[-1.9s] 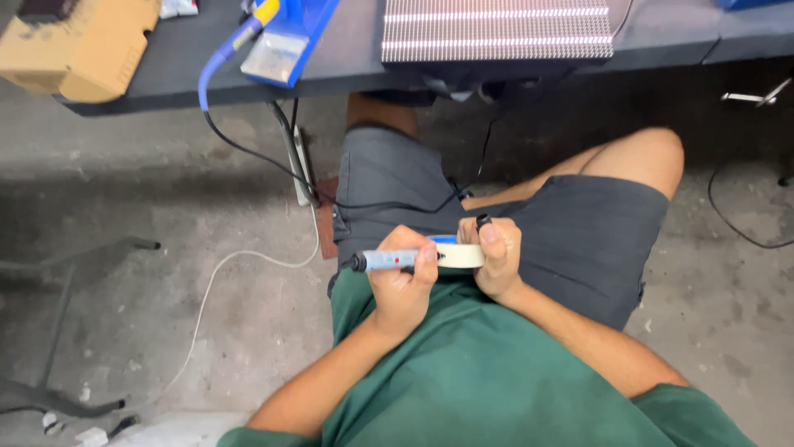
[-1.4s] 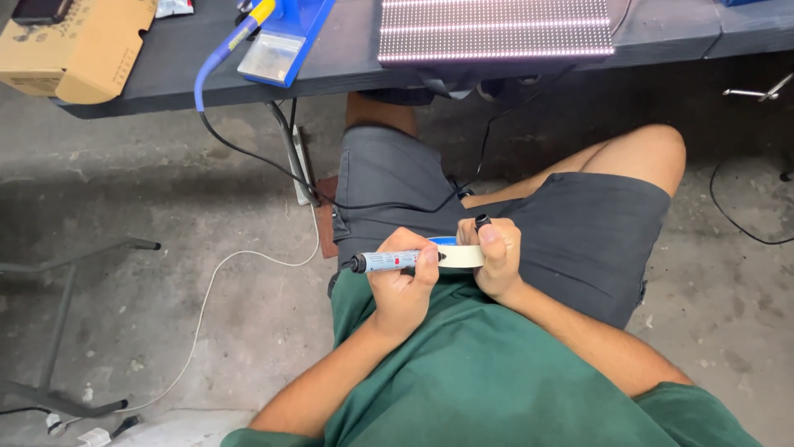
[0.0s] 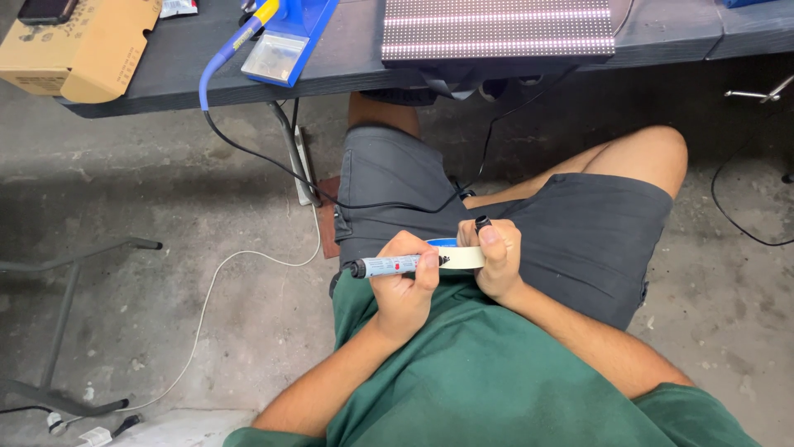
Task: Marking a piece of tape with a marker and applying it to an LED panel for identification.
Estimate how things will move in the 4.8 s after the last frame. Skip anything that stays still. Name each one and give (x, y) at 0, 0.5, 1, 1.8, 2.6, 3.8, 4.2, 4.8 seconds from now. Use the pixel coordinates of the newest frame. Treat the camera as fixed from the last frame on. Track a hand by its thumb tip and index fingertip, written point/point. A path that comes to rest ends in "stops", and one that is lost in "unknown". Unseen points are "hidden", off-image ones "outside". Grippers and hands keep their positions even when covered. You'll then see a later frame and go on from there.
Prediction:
marker pen with pale barrel: (393, 264) (403, 264) (392, 264) (361, 219) (405, 226) (125, 39) (125, 39) hidden
black marker cap: (483, 223) (482, 223) (482, 224) (443, 235) hidden (165, 45) (165, 45) hidden
masking tape roll with blue core: (457, 255) (458, 254) (457, 254) (428, 271) (428, 283) (424, 265) (415, 243) (412, 240)
left hand: (433, 247)/(435, 253) (440, 248)/(440, 253) (434, 247)/(434, 249) (398, 205)/(420, 209) (442, 227)/(443, 238) (78, 1)/(89, 9) (384, 271)/(370, 240) (419, 263)/(392, 221)
right hand: (480, 221)/(480, 261) (481, 221)/(479, 260) (482, 220)/(480, 259) (433, 241)/(428, 248) (436, 249)/(439, 265) (418, 271)/(435, 257) (420, 277)/(427, 250) (430, 260)/(419, 243)

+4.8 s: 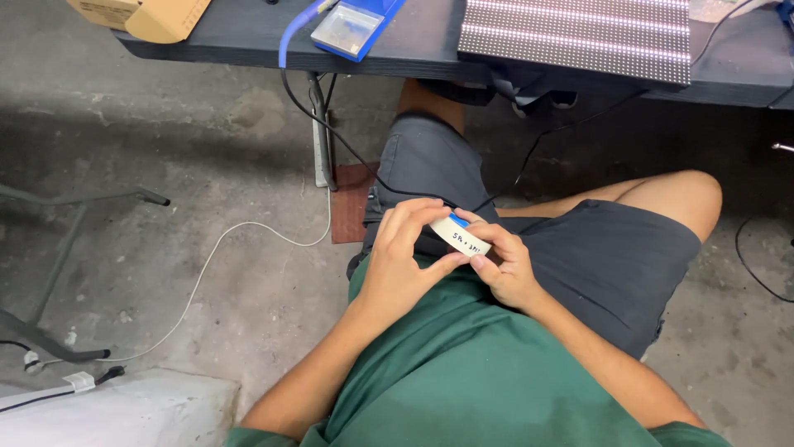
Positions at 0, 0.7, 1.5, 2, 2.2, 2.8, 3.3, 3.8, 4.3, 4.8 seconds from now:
masking tape roll with blue core: (460, 233) (462, 233) (459, 232) (457, 232) (458, 233) (458, 237) (466, 263) stops
left hand: (467, 257)/(449, 210) (468, 259)/(446, 231) (464, 257)/(439, 232) (463, 256)/(438, 231) (460, 256)/(442, 249) (454, 246)/(438, 221) (446, 248)/(455, 245) (449, 250)/(454, 250) stops

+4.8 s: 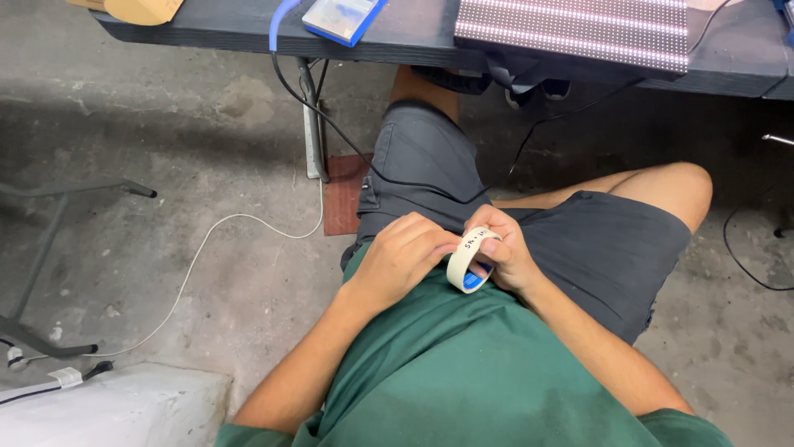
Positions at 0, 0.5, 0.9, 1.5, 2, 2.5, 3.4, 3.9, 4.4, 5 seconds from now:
left hand: (454, 243)/(458, 242) (453, 241)/(456, 240) (450, 242)/(448, 247) (443, 244)/(435, 251) (442, 245)/(437, 250) (442, 246)/(436, 252) (445, 245)/(442, 245) stops

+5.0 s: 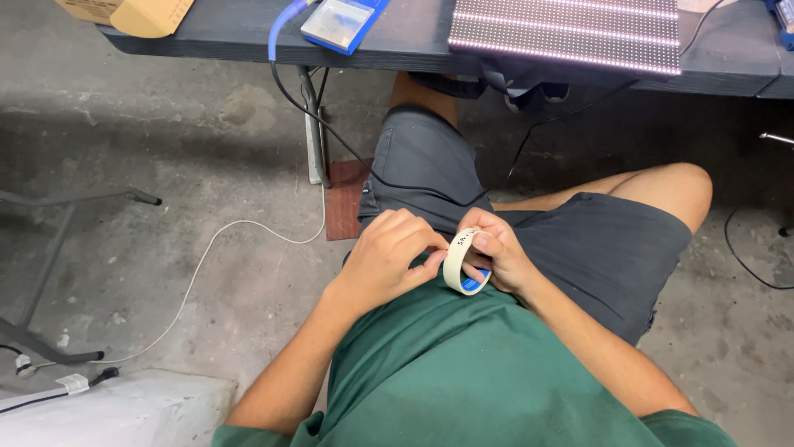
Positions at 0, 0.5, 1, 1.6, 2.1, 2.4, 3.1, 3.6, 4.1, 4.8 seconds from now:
masking tape roll with blue core: (466, 261) (466, 264) (464, 266) (460, 265) (455, 239) (450, 237) (446, 232) (446, 230) (449, 234) (454, 234)
handwritten masking tape label: hidden hidden hidden hidden (455, 241) (449, 244) (432, 235) (418, 239) (415, 238) (422, 245)
left hand: (443, 250)/(445, 247) (440, 246)/(436, 253) (434, 240)/(433, 245) (444, 244)/(442, 247) (436, 230)/(433, 226) (432, 228)/(428, 229) (417, 228)/(418, 233) (406, 229)/(408, 235) (398, 225)/(400, 230) (437, 248)/(439, 232)
right hand: (473, 239)/(458, 236) (469, 241)/(453, 239) (468, 246)/(454, 243) (468, 247)/(455, 242) (445, 256)/(459, 238) (442, 259)/(453, 235) (438, 251)/(443, 227) (439, 246)/(435, 223) (440, 243)/(433, 234) (445, 239)/(441, 234)

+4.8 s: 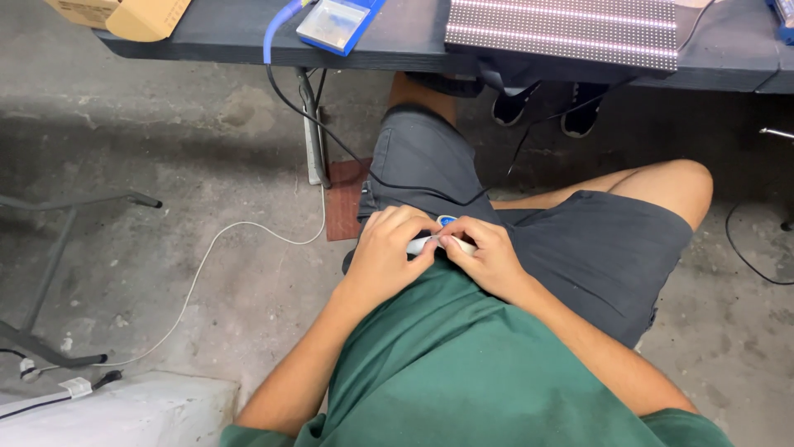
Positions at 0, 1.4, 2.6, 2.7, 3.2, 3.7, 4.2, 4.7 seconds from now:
masking tape roll with blue core: (453, 233) (446, 267) outside outside stops
handwritten masking tape label: (422, 245) (436, 214) (230, 6) (229, 7) (234, 23) (286, 25) outside (557, 1)
left hand: (436, 247)/(438, 231) (430, 287)/(431, 199) (203, 0)/outside outside (214, 19)/(218, 0) outside/(248, 0) outside outside
right hand: (444, 238)/(440, 233) (460, 279)/(454, 261) (458, 291)/(437, 278) (459, 280)/(440, 270) (445, 285)/(431, 280) (464, 249)/(455, 240) (592, 90)/(642, 43) (532, 80)/outside

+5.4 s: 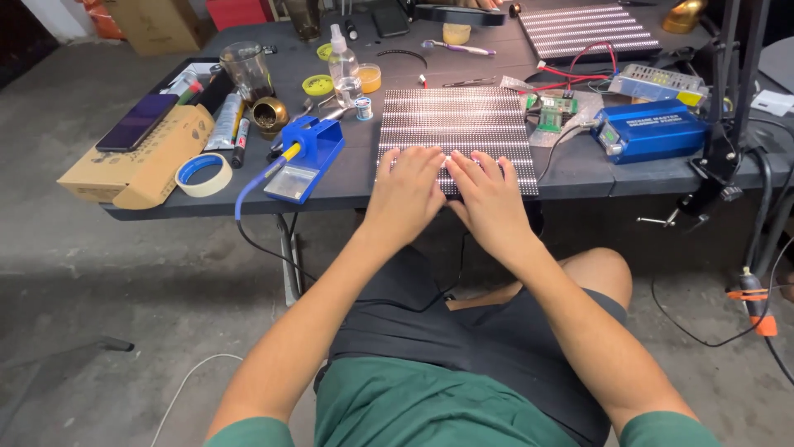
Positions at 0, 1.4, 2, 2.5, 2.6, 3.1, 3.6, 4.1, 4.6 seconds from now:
left hand: (433, 181)/(442, 158) (437, 207)/(423, 168) (436, 217)/(431, 147) (438, 210)/(431, 158) (438, 211)/(429, 158) (439, 212)/(418, 158) (441, 211)/(432, 152) (435, 203)/(432, 156) (434, 204)/(432, 157)
right hand: (451, 204)/(449, 161) (450, 207)/(453, 169) (446, 206)/(452, 148) (453, 200)/(444, 159) (452, 200)/(445, 159) (454, 196)/(453, 158) (448, 197)/(442, 154) (455, 192)/(443, 158) (457, 187)/(443, 159)

